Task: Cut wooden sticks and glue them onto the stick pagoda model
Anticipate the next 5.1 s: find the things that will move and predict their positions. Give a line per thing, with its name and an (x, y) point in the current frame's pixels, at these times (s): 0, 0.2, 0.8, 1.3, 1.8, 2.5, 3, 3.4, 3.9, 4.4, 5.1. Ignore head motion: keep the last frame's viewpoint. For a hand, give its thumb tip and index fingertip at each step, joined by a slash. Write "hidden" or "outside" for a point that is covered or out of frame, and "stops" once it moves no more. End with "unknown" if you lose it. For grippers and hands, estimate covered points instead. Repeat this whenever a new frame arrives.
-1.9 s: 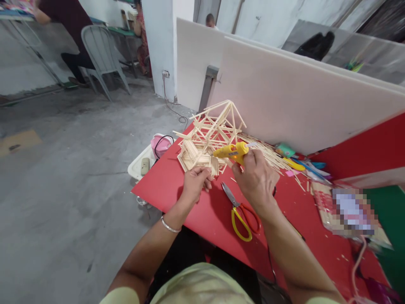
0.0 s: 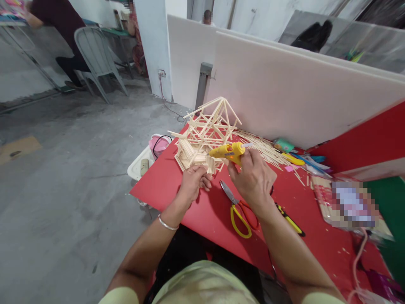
yellow hot glue gun: (229, 151) (233, 152) (263, 175) (306, 204) (297, 203) stops
left hand: (209, 167)/(207, 172) (208, 164)/(207, 172) (205, 179)/(208, 176) (207, 180)/(211, 177) (209, 175)/(211, 174) (205, 175)/(209, 174) stops
right hand: (234, 161)/(240, 152) (237, 163)/(243, 156) (265, 186)/(264, 194) (312, 212)/(312, 223) (247, 207)/(245, 201) (212, 177)/(212, 169) (212, 176)/(211, 169) (212, 175)/(214, 167) stops

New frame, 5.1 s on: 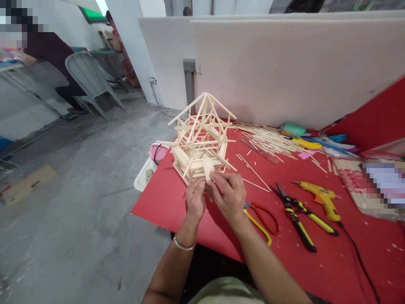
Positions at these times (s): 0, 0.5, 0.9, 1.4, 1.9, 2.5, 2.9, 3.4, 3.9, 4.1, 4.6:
thin wooden stick: (254, 185) (254, 185) (254, 185) (254, 185) (254, 185) (254, 185) (254, 185) (261, 187) (260, 184) (253, 186) (219, 202)
left hand: (205, 182)/(210, 183) (205, 181)/(209, 183) (205, 181)/(209, 182) (204, 182)/(209, 183) (201, 181)/(209, 180) (204, 180)/(217, 183) (243, 202)/(242, 201) (257, 189)/(257, 187) (256, 189)/(256, 189) (254, 195)/(254, 195) (227, 215)/(225, 216)
right hand: (212, 183)/(212, 174) (212, 183)/(212, 174) (211, 183)/(212, 174) (212, 183)/(212, 174) (214, 187)/(216, 176) (253, 218)/(248, 209) (268, 227)/(262, 216) (261, 229)/(258, 218) (261, 229)/(257, 218) (259, 228)/(255, 218) (255, 227)/(254, 217)

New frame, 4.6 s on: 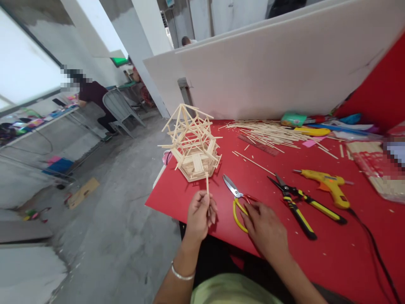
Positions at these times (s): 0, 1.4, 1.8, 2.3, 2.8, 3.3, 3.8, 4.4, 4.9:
thin wooden stick: (208, 189) (196, 193) (199, 191) (191, 188) (187, 180) (191, 178) (195, 178) (195, 178) (208, 186)
left hand: (208, 196)/(210, 199) (195, 196)/(197, 195) (198, 197)/(200, 200) (189, 190)/(192, 191) (189, 183)/(189, 185) (191, 175)/(191, 178) (194, 174)/(196, 176) (195, 174)/(196, 176) (207, 191)/(210, 191)

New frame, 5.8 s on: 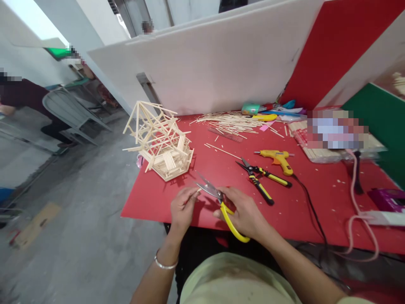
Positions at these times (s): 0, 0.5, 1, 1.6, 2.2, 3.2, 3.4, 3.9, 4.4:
scissors with red and yellow handles: (222, 200) (222, 201) (224, 203) (223, 202) (221, 202) (224, 202) (227, 205) (224, 193) (217, 189)
thin wooden stick: (197, 192) (198, 192) (203, 192) (199, 192) (199, 191) (202, 193) (205, 196) (185, 189) (161, 184)
left hand: (197, 194)/(200, 191) (196, 194)/(200, 190) (198, 196)/(203, 193) (198, 193)/(203, 193) (196, 193)/(202, 191) (198, 196)/(205, 194) (199, 200)/(206, 199) (185, 194)/(188, 197) (160, 179)/(166, 179)
right hand: (215, 213)/(217, 192) (216, 213)/(216, 197) (218, 209)/(218, 202) (217, 211)/(218, 196) (216, 210)/(216, 199) (218, 208)/(220, 198) (218, 208)/(222, 202) (228, 200)/(230, 189) (163, 197)/(168, 207)

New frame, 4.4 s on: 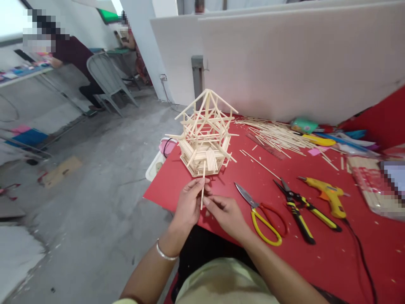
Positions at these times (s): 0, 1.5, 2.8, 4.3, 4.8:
black and yellow snips: (300, 205) (300, 205) (300, 205) (321, 209) (296, 223)
thin wooden stick: (203, 186) (207, 175) (208, 174) (271, 188) (294, 189)
left hand: (205, 181)/(208, 181) (207, 172)/(210, 175) (208, 172)/(209, 176) (271, 200)/(270, 204) (290, 204)/(286, 209)
right hand: (204, 201)/(204, 211) (207, 187)/(204, 195) (208, 186)/(205, 194) (336, 219)/(311, 210) (315, 257)/(303, 214)

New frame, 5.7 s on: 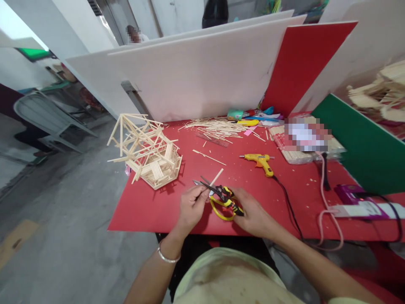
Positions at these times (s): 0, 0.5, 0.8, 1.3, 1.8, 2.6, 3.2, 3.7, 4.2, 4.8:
scissors with red and yellow handles: (213, 198) (213, 198) (213, 198) (213, 198) (213, 198) (213, 198) (213, 198) (213, 193) (226, 203) (214, 205)
black and yellow snips: (227, 198) (231, 201) (229, 201) (229, 203) (228, 202) (233, 203) (233, 208) (238, 181) stops
thin wooden stick: (214, 181) (220, 185) (218, 184) (218, 186) (215, 186) (200, 179) (201, 177) (196, 187) (190, 191) (187, 198)
short wooden stick offcut: hidden hidden hidden hidden hidden (219, 172) (194, 168) stops
left hand: (211, 192)/(211, 200) (213, 197)/(216, 201) (212, 197)/(216, 201) (209, 202)/(214, 205) (209, 198)/(213, 203) (202, 180)/(204, 181) (203, 182)/(204, 178) (196, 190)/(199, 188) (188, 193)/(193, 194) (190, 198)/(196, 201)
right hand: (235, 213)/(225, 190) (241, 216)/(227, 191) (240, 217)/(226, 192) (243, 218)/(225, 190) (241, 217)/(224, 191) (246, 232)/(227, 216) (254, 238)/(230, 222) (225, 203)/(220, 189) (219, 217)/(219, 191) (208, 219)/(208, 195)

